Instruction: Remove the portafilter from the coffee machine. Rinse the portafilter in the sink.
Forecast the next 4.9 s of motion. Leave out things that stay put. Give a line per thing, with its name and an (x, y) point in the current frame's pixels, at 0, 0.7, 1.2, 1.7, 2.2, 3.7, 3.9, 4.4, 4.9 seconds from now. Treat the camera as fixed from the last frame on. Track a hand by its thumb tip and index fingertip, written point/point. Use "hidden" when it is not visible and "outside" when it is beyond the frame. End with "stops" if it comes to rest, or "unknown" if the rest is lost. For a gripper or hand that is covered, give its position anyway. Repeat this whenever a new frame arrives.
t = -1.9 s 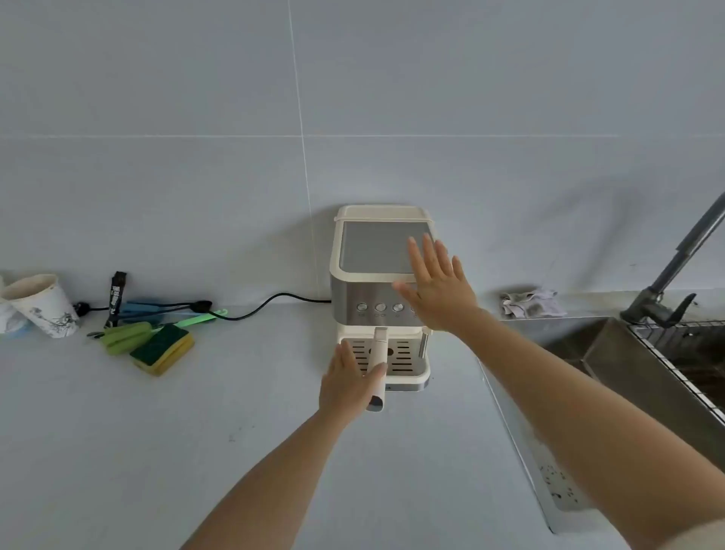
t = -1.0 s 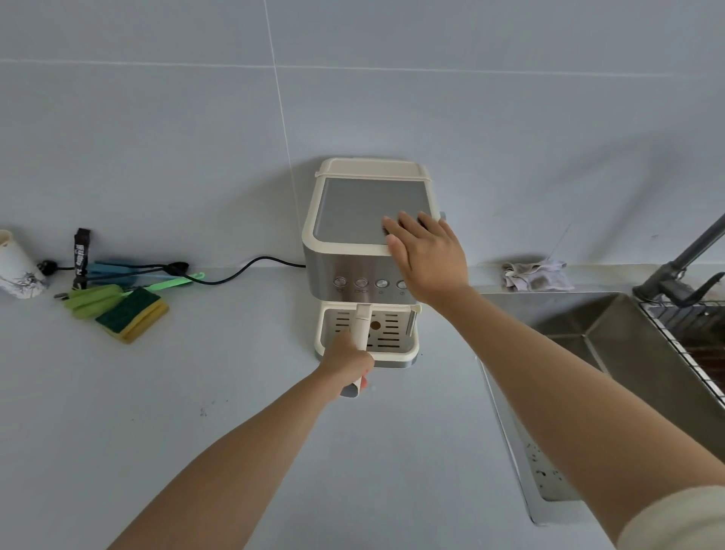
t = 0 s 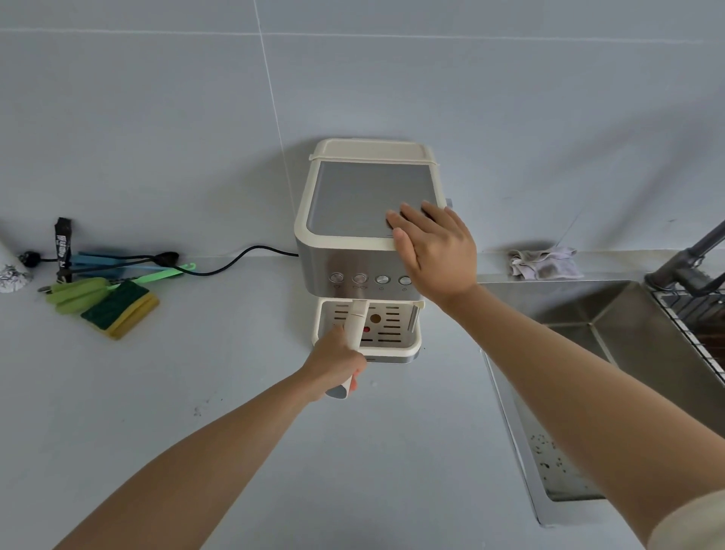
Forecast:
portafilter with cream handle: (357, 314) (304, 297) (314, 315) (351, 376) (418, 410) (629, 320) (628, 319) (632, 324) (630, 326)
left hand: (355, 366)/(355, 342) (284, 324)/(303, 308) (293, 343)/(304, 330) (328, 417)/(332, 406) (391, 447)/(396, 433) (616, 359)/(612, 348) (617, 358)/(614, 346) (623, 362)/(617, 347) (620, 365)/(613, 349)
right hand: (402, 221)/(394, 217) (403, 218)/(393, 215) (400, 217)/(391, 215) (398, 226)/(393, 222) (457, 287)/(493, 240) (724, 256)/(710, 267) (711, 255)/(701, 258) (713, 266)/(720, 264) (713, 275)/(719, 272)

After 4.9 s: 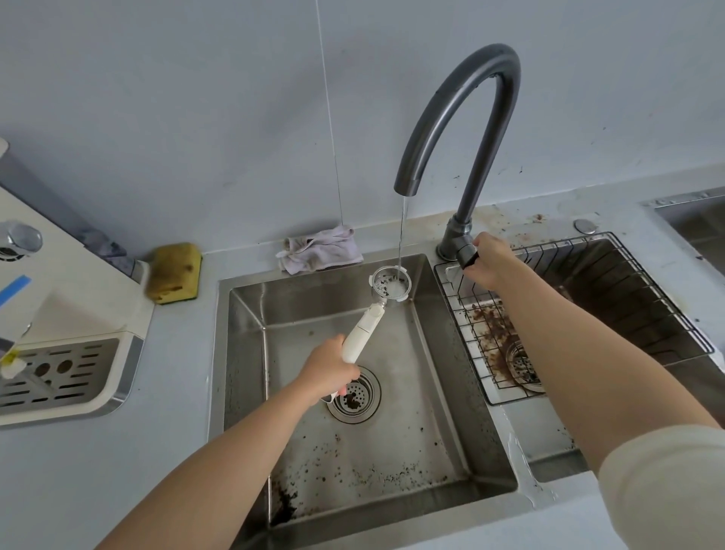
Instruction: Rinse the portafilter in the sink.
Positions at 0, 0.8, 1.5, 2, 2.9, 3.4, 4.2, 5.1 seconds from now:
portafilter with cream handle: (366, 325) (374, 330) (384, 313) (371, 315) (375, 320) (350, 310) (350, 313) (382, 323)
left hand: (353, 374)/(352, 353) (362, 378)/(364, 357) (372, 356)/(376, 334) (361, 357)/(358, 342) (366, 359)/(364, 346) (339, 348)/(331, 328) (350, 355)/(337, 330) (393, 364)/(386, 346)
right hand: (471, 245)/(467, 243) (403, 320)/(398, 297) (391, 307)/(403, 283) (376, 312)/(386, 284) (376, 316)/(394, 297) (349, 309)/(357, 295) (349, 308)/(353, 297) (378, 315)/(383, 301)

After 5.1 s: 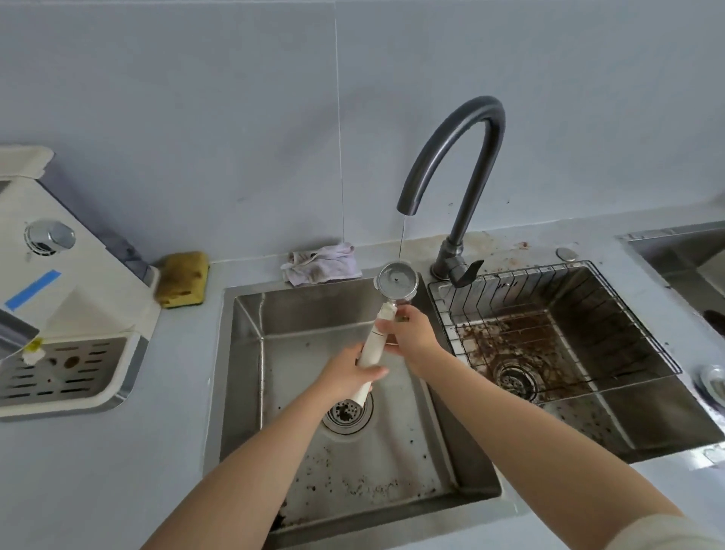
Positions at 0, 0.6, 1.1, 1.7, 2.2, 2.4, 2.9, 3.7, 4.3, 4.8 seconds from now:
portafilter with cream handle: (379, 331) (375, 321) (381, 335) (400, 323) (395, 303) (392, 288) (394, 263) (398, 253) (382, 312) (375, 331)
left hand: (389, 370)/(382, 353) (384, 361)/(366, 349) (398, 363)/(399, 353) (419, 362)/(421, 343) (414, 338)/(414, 315) (409, 325)/(408, 301) (410, 301)/(412, 280) (414, 277)/(416, 268) (410, 329)/(400, 311) (382, 372)/(382, 356)
right hand: (376, 324)/(381, 311) (373, 315)/(374, 305) (371, 323)/(383, 312) (387, 301)/(390, 305) (371, 286)/(380, 278) (372, 267)/(380, 261) (378, 234)/(385, 236) (386, 229)/(391, 221) (367, 287)/(365, 284) (374, 309)/(372, 304)

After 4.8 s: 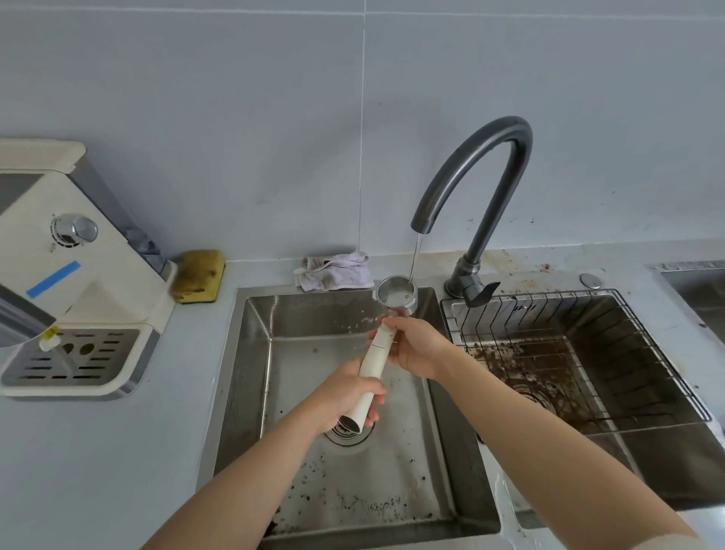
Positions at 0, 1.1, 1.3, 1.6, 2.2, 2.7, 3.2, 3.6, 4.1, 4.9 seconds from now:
portafilter with cream handle: (381, 346) (384, 349) (380, 352) (379, 349) (385, 337) (381, 334) (375, 343) (357, 342) (347, 346) (318, 355)
left hand: (384, 390)/(385, 372) (382, 388)/(383, 374) (376, 391)/(376, 376) (378, 388)/(377, 375) (385, 379)/(382, 370) (380, 377)/(379, 365) (373, 383)/(371, 370) (349, 383)/(337, 369) (337, 397)/(327, 369) (311, 394)/(297, 375)
right hand: (381, 324)/(379, 318) (387, 324)/(385, 333) (385, 328)/(381, 334) (381, 339)/(376, 333) (451, 288)/(471, 283) (452, 277)/(463, 269) (412, 301)/(441, 291) (340, 344)/(353, 341) (333, 356)/(332, 346) (309, 358)/(306, 349)

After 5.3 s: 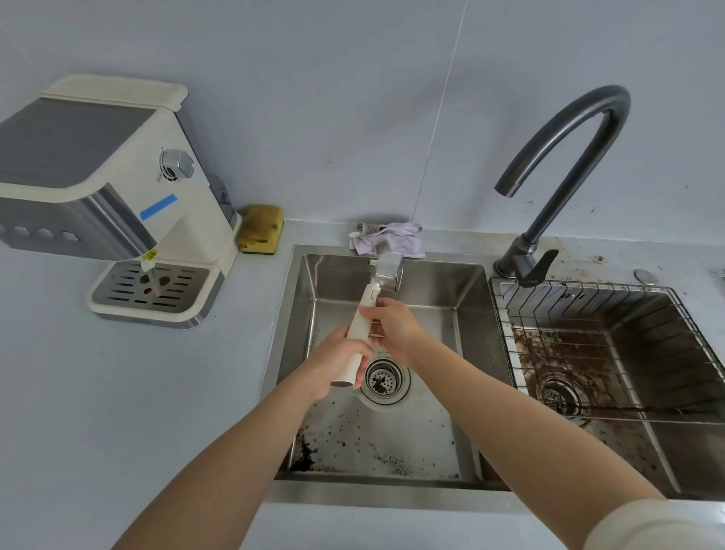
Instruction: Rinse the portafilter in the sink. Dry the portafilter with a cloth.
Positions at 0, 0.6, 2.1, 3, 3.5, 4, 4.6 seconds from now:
portafilter with cream handle: (365, 314) (358, 304) (332, 281) (366, 279) (366, 282) (373, 266) (344, 256)
pale lilac cloth: (387, 239) (387, 239) (382, 227) (359, 228) (388, 238) (384, 260) (371, 244)
left hand: (372, 354)/(371, 341) (362, 344)/(366, 327) (347, 317)/(343, 309) (380, 317)/(378, 306) (370, 339)/(374, 329) (387, 318)/(388, 312) (362, 294)/(357, 289)
right hand: (358, 312)/(358, 307) (343, 297)/(359, 297) (382, 226)/(384, 226) (350, 227)/(358, 209) (368, 203)/(361, 223) (385, 221)/(366, 239) (368, 222)/(349, 229)

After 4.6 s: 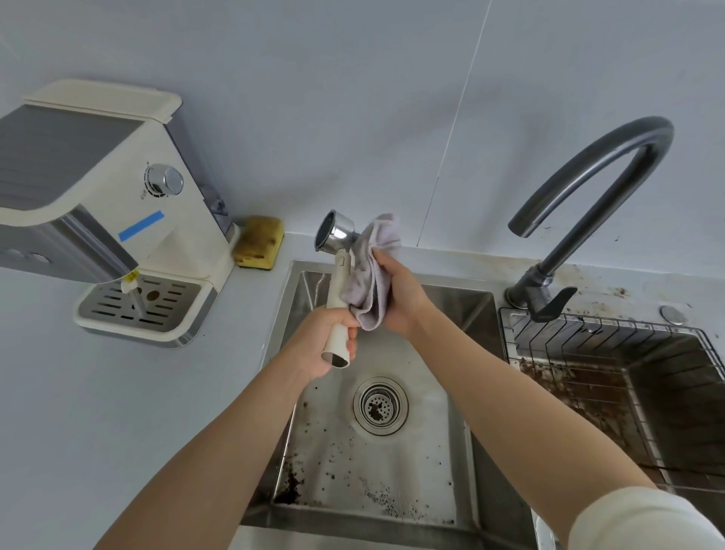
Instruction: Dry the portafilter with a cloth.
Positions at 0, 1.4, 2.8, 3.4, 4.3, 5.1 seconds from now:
portafilter with cream handle: (339, 286) (377, 288) (353, 292) (352, 301) (361, 355) (366, 361)
pale lilac cloth: (369, 272) (374, 274) (351, 339) (359, 363) (427, 315) (411, 320)
left hand: (356, 328)/(350, 325) (377, 305)/(361, 277) (334, 280)/(357, 306) (365, 300)/(369, 327) (378, 361)/(370, 373) (384, 368)/(376, 374)
right hand: (367, 249)/(346, 255) (368, 248)/(362, 261) (343, 319)/(339, 327) (348, 342)/(350, 358) (420, 292)/(427, 279) (408, 318)/(403, 308)

